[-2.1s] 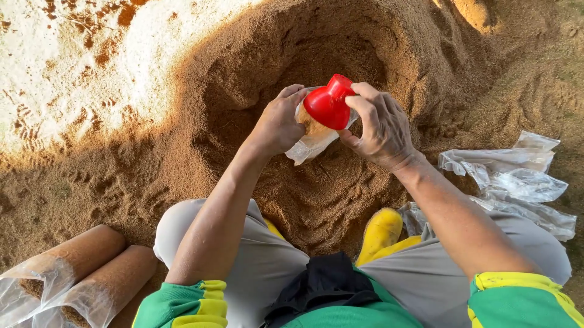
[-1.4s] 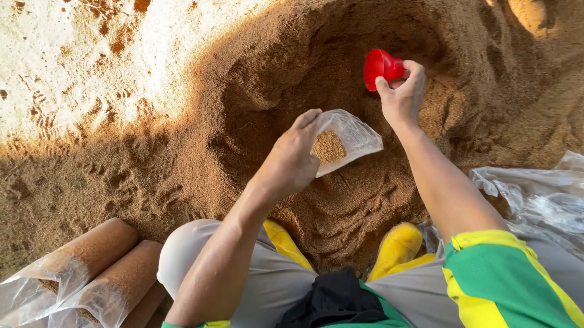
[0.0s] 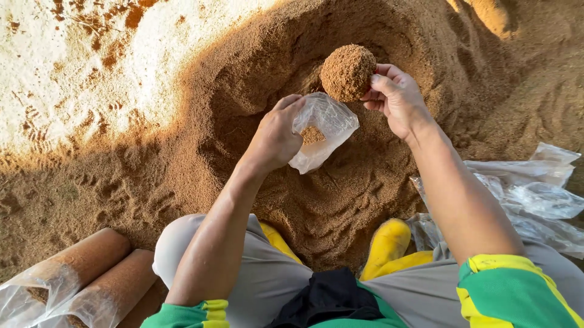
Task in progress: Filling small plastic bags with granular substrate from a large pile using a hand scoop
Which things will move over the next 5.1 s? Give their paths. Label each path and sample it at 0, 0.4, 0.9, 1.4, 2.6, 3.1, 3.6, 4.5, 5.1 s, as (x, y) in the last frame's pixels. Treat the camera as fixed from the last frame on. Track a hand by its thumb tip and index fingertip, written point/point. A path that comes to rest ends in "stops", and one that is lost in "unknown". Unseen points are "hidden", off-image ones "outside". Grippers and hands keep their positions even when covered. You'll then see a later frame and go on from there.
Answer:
red funnel-shaped plastic scoop: (358, 76) (347, 98) (328, 116) (349, 74) (305, 83) (356, 76) (329, 117) (356, 99) (293, 104)
clear plastic bag with substrate: (321, 133) (317, 144) (313, 150) (317, 135) (315, 132) (316, 137) (313, 153) (316, 140) (313, 158)
left hand: (292, 137)/(304, 98) (298, 144)/(305, 102) (298, 147)/(304, 105) (287, 154)/(297, 115) (280, 159)/(296, 120) (283, 150)/(296, 111) (298, 154)/(299, 116) (278, 164)/(297, 126) (276, 179)/(298, 142)
right hand: (370, 80)/(370, 71) (346, 113)/(359, 86) (333, 137)/(347, 112) (348, 83)/(365, 66) (306, 88)/(305, 83) (361, 79)/(359, 68) (332, 137)/(347, 101) (353, 105)/(373, 90) (288, 110)/(301, 102)

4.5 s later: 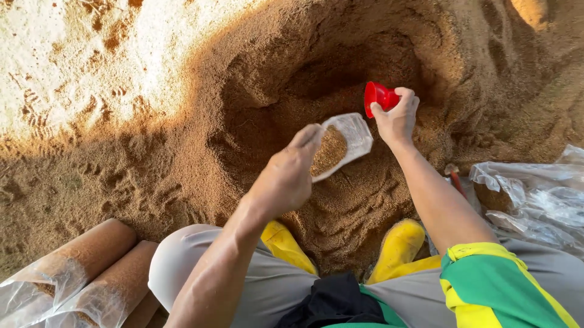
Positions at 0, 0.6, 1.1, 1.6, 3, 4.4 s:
red funnel-shaped plastic scoop: (379, 98) (311, 100) (316, 87) (375, 113) (403, 143) (403, 143)
clear plastic bag with substrate: (338, 146) (334, 165) (333, 163) (335, 166) (351, 180) (364, 190)
left hand: (295, 169)/(318, 129) (291, 185)/(318, 146) (289, 174)/(314, 137) (301, 170)/(318, 129) (317, 187)/(330, 184) (338, 173)/(336, 176)
right hand: (374, 105)/(397, 90) (303, 104)/(317, 97) (320, 90)/(319, 87) (384, 120)/(386, 99) (380, 170)/(391, 190) (397, 188)/(399, 196)

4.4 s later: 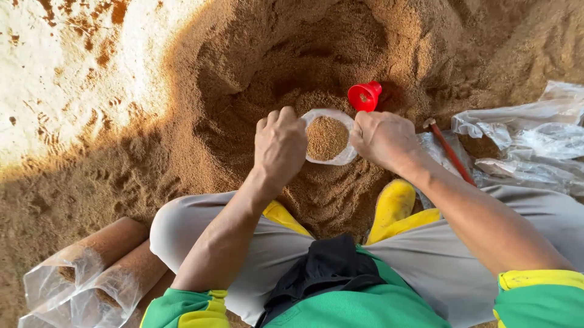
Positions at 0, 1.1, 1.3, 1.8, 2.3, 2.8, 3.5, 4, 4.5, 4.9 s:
clear plastic bag with substrate: (327, 138) (314, 138) (315, 141) (313, 136) (302, 138) (304, 136) (310, 143) (326, 141) (327, 132) (323, 137)
left hand: (295, 124)/(298, 130) (333, 144)/(325, 148) (324, 152)/(318, 155) (334, 142)/(332, 146) (325, 143)/(322, 144) (324, 149)/(320, 150) (323, 153)/(322, 147) (339, 150)/(338, 144) (338, 138)/(336, 128) (341, 141)/(338, 144)
right hand: (359, 130)/(363, 137) (349, 131)/(348, 136) (346, 130)/(346, 134) (348, 138)/(351, 148) (341, 139)/(353, 160) (346, 128)/(349, 135) (341, 133)/(343, 143) (354, 117)/(355, 113) (360, 131)/(365, 138) (358, 126)/(360, 133)

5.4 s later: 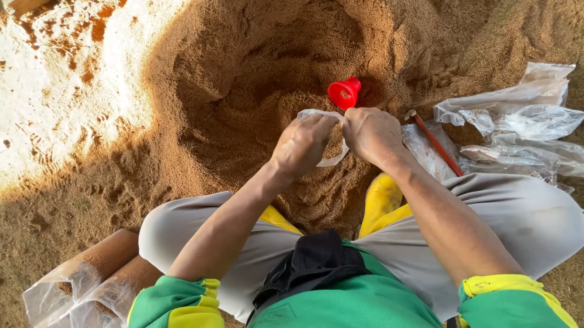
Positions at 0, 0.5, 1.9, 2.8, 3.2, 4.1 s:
clear plastic bag with substrate: (328, 137) (326, 137) (324, 120) (330, 131) (339, 123) (341, 118)
left hand: (326, 127)/(335, 123) (300, 130)/(299, 134) (309, 138)/(300, 130) (298, 135)/(302, 122) (306, 141)/(311, 115) (313, 130)/(311, 120)
right hand: (349, 120)/(352, 133) (358, 124)/(357, 132) (328, 137)/(330, 147) (349, 123)/(363, 136) (327, 137)/(334, 141) (336, 133)/(345, 131)

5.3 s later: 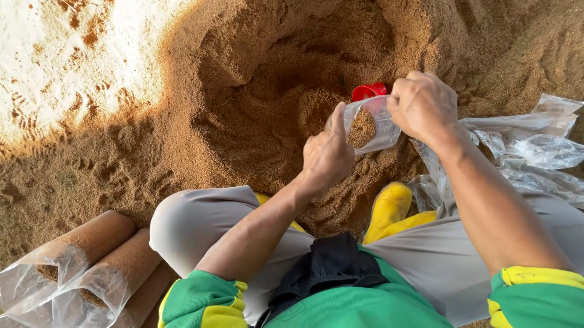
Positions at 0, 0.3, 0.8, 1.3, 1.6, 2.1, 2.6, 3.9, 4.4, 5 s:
clear plastic bag with substrate: (367, 127) (368, 130) (366, 122) (364, 121) (366, 120) (367, 127) (367, 125) (363, 122) (366, 132) (372, 116)
left hand: (344, 146)/(333, 102) (344, 140)/(336, 99) (341, 138)/(339, 98) (340, 147)/(346, 100) (346, 145)/(337, 100) (351, 145)/(333, 107) (342, 128)/(329, 105) (353, 143)/(332, 102) (341, 126)/(330, 88) (337, 137)/(338, 96)
right hand: (395, 105)/(397, 103) (406, 130)/(406, 132) (359, 136)/(351, 138) (345, 133)/(346, 136) (354, 135)/(349, 142) (387, 93)/(388, 102) (404, 115)/(401, 125) (372, 115)/(369, 122) (406, 113)/(404, 120) (374, 127)/(342, 120)

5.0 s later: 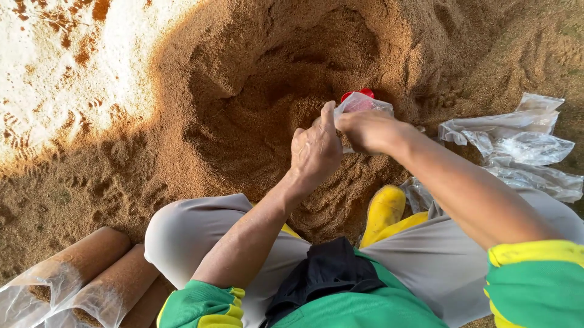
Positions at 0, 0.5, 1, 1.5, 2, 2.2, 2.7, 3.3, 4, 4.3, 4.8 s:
clear plastic bag with substrate: (361, 118) (352, 113) (359, 122) (362, 147) (350, 128) (342, 134) (353, 126) (350, 128) (353, 138) (356, 131) (336, 134)
left hand: (328, 141)/(327, 100) (334, 142)/(337, 96) (338, 132)/(328, 105) (336, 133)/(341, 120) (333, 136)/(328, 136) (324, 135)/(325, 141) (334, 144)/(325, 150) (344, 139)/(326, 148) (322, 141)/(319, 149) stops
right hand: (364, 129)/(333, 124) (333, 131)/(315, 127) (343, 146)/(334, 139) (340, 150)/(337, 140) (340, 151)/(342, 143) (339, 150)/(341, 143) (341, 144)/(342, 142) (373, 98)/(373, 87) (382, 125)/(389, 142) (342, 139)/(341, 145) (324, 147)/(325, 148)

